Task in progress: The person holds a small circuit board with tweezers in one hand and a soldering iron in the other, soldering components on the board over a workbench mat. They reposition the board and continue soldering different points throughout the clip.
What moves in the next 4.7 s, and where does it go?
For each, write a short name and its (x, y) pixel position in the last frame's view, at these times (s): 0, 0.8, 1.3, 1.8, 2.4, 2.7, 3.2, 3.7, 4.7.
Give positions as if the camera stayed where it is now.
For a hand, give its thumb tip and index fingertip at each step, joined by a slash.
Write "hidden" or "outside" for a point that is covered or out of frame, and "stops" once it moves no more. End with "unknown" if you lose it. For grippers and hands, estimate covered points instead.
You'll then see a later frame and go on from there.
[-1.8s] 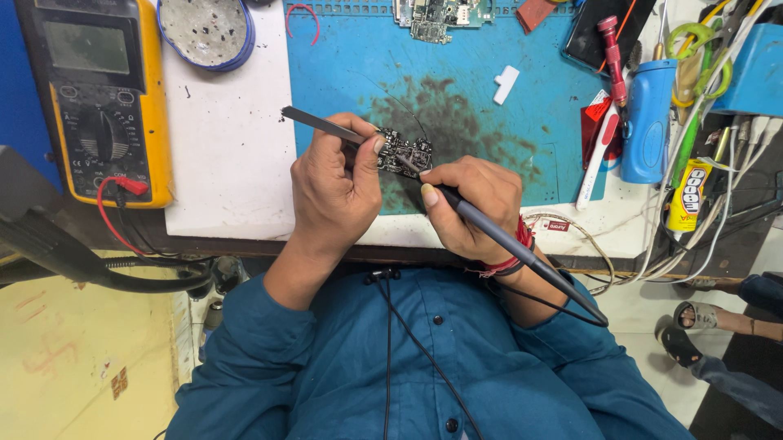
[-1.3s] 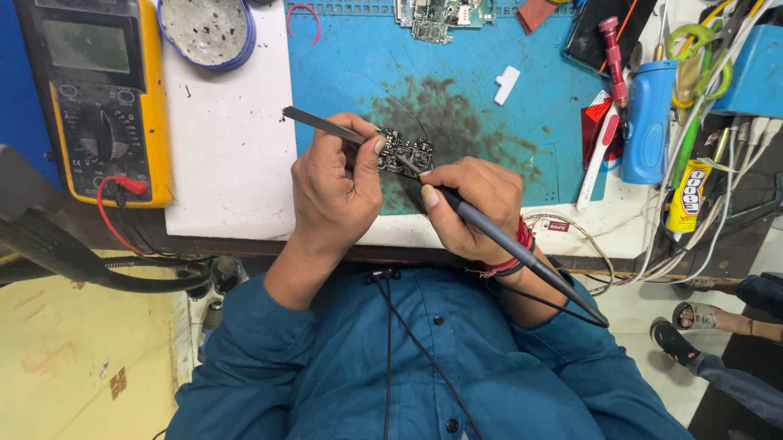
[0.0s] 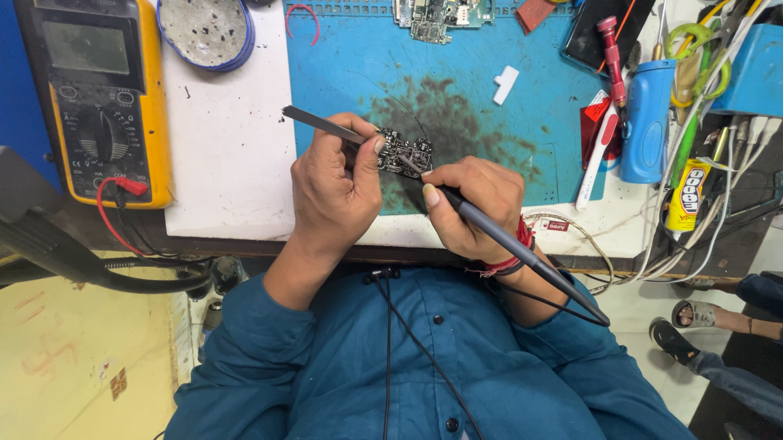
grey-blue soldering iron: (481, 219) (481, 221) (488, 217) (441, 187) (478, 213) stops
right hand: (429, 187)/(432, 179) (428, 190)/(430, 180) (436, 184)/(440, 172) (407, 179)/(421, 136) (429, 182)/(434, 172) stops

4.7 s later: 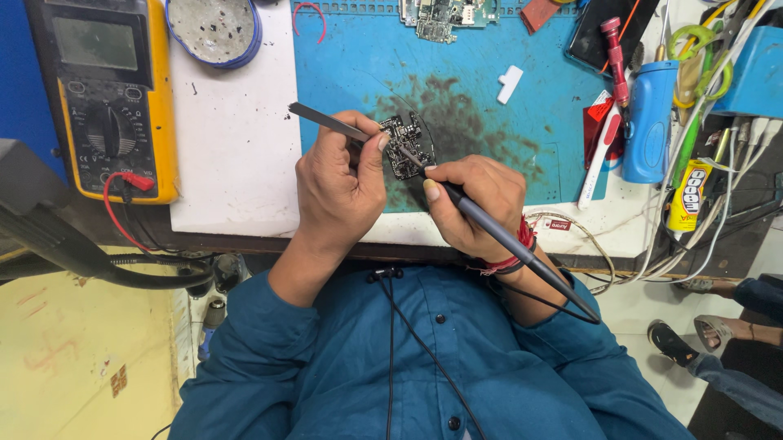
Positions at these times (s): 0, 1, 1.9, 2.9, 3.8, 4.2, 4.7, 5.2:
small black circuit board: (405, 147) (404, 145) (391, 140) (409, 151) (410, 151) (402, 142) (398, 140) (395, 141)
metal tweezers: (340, 127) (342, 123) (314, 124) (346, 137) (346, 135) (335, 128) (157, 40) (150, 42)
grey-blue soldering iron: (478, 214) (506, 196) (433, 184) (490, 214) (486, 212) (439, 183) (445, 177) (442, 177)
left hand: (381, 133)/(370, 129) (381, 130)/(370, 124) (365, 124)/(353, 115) (387, 140)/(376, 134) (386, 138)/(377, 134) (376, 130)/(366, 121) (211, 19)/(195, 19) (199, 17)/(183, 16)
right hand: (427, 181)/(435, 172) (461, 152)/(469, 141) (410, 173)/(412, 127) (442, 179)/(448, 178) (439, 174)/(444, 175) (415, 170)/(420, 136) (416, 159)/(423, 123) (413, 163)/(419, 126)

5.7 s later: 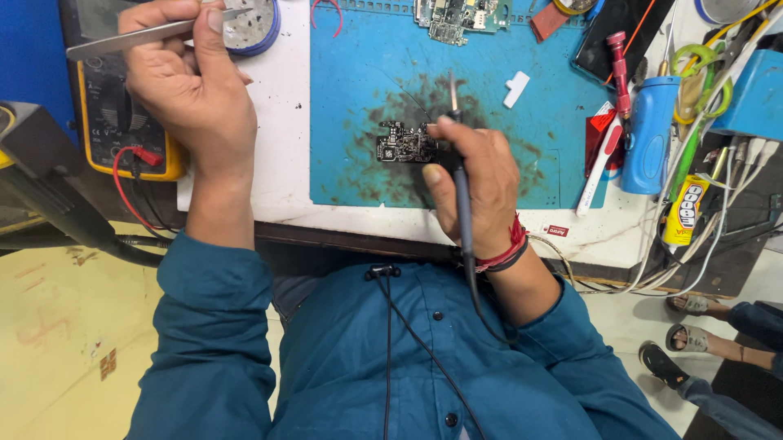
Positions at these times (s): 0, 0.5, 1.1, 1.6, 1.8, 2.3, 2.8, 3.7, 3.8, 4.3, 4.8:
metal tweezers: (157, 34) (324, 128) (352, 140) stops
grey-blue soldering iron: (461, 180) (511, 190) (499, 203) (496, 203) (498, 203) (497, 204) (494, 205) stops
left hand: (210, 10)/(189, 10) (370, 128)/(356, 123) (393, 140)/(383, 135) (395, 139)/(387, 137) (395, 142)/(387, 137) (395, 141)/(386, 136) stops
right hand: (428, 164)/(447, 123) (463, 162)/(466, 149) (451, 172)/(456, 167) (447, 171)/(453, 167) stops

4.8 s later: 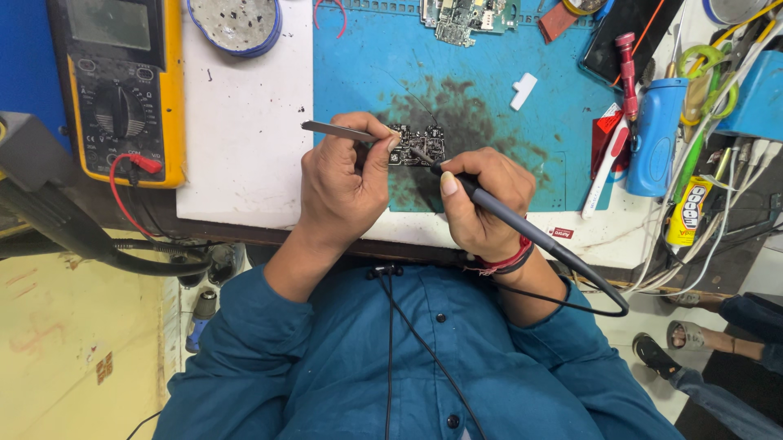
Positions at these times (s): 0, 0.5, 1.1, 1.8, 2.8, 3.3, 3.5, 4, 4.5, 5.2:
grey-blue soldering iron: (493, 207) (491, 207) (493, 206) (495, 207) (493, 207) (491, 210) (495, 205) (454, 203) (506, 199) (495, 214)
right hand: (447, 173)/(451, 168) (446, 173)/(449, 168) (447, 171)/(452, 168) (449, 174)/(453, 172) (447, 175)/(452, 173) (446, 179)/(451, 174) (453, 170)/(457, 161) (423, 166)/(429, 149) (462, 163)/(472, 145) (446, 178)/(450, 176)

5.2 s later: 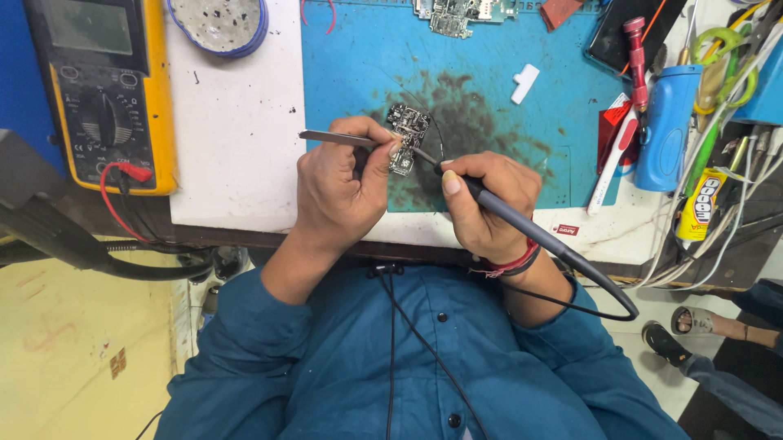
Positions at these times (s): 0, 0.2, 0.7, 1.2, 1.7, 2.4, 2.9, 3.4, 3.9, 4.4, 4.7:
metal tweezers: (350, 141) (350, 140) (349, 141) (351, 139) (352, 138) (350, 135) (349, 134) (351, 130) (341, 127) stops
grey-blue soldering iron: (498, 208) (499, 207) (499, 209) (499, 207) (500, 205) (495, 205) (495, 203) (441, 176) (475, 183) (489, 209) (486, 210)
left hand: (394, 139)/(383, 135) (394, 140)/(383, 135) (394, 139)/(384, 134) (395, 138)/(384, 133) (396, 138)/(385, 134) (394, 134)/(382, 132) (394, 133)/(383, 131) (393, 132)/(382, 127) (389, 128)/(377, 123) stops
right hand: (447, 172)/(451, 169) (449, 173)/(452, 172) (448, 172)/(452, 172) (448, 172)/(453, 172) (448, 171)/(453, 170) (446, 170)/(449, 169) (446, 168)/(450, 167) (415, 165)/(426, 119) (439, 164)/(474, 128) (439, 173)/(442, 168) (434, 175)/(439, 167)

